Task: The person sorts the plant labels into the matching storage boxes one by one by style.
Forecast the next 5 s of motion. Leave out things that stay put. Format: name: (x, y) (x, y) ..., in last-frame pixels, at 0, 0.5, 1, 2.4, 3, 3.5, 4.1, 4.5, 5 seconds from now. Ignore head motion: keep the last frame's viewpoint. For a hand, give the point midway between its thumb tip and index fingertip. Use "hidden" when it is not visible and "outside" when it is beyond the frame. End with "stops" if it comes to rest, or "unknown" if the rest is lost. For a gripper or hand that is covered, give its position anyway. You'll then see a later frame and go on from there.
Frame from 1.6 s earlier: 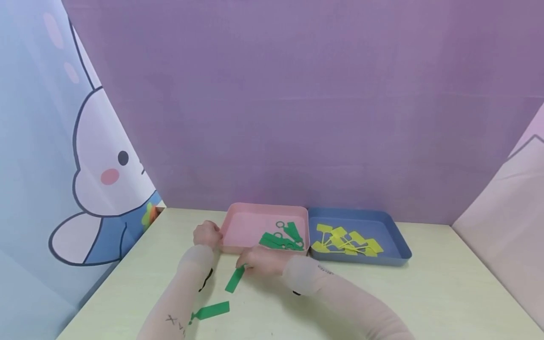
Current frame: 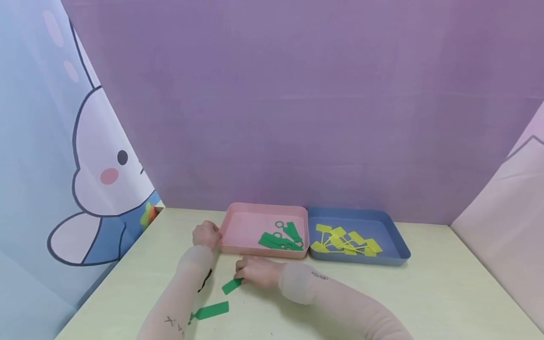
green plant label with ring: (235, 283) (239, 284) (242, 280) (252, 236) (250, 240) (251, 244) stops
right hand: (237, 284) (243, 285) (245, 280) (253, 241) (251, 245) (251, 248) (251, 248) (252, 247) (254, 237)

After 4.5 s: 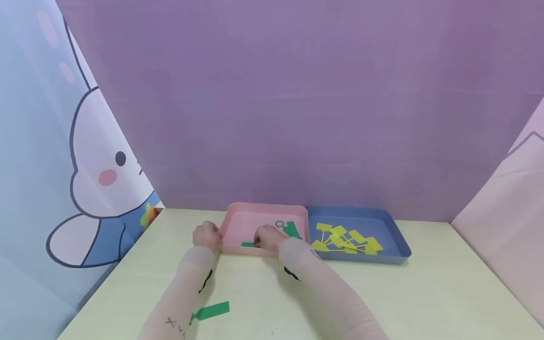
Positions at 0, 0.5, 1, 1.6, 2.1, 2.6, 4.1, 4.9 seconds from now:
green plant label with ring: (210, 311) (210, 311) (210, 311) (210, 311) (210, 311) (209, 312) (213, 315) (241, 295)
right hand: (252, 247) (254, 237) (249, 247) (232, 287) (215, 304) (214, 315) (225, 315) (250, 297)

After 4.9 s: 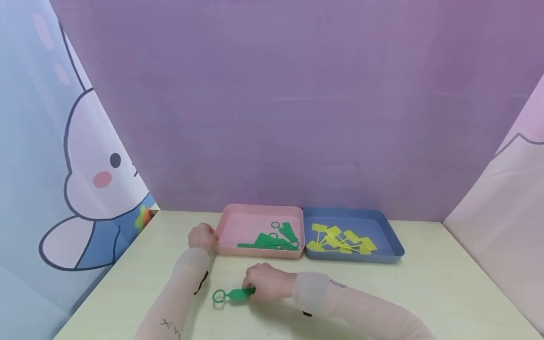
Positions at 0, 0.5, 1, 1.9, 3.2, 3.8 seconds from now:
green plant label with ring: (237, 296) (249, 260) (259, 239) (266, 225) (270, 231) (269, 232)
right hand: (246, 297) (256, 266) (264, 245) (269, 231) (276, 237) (276, 239)

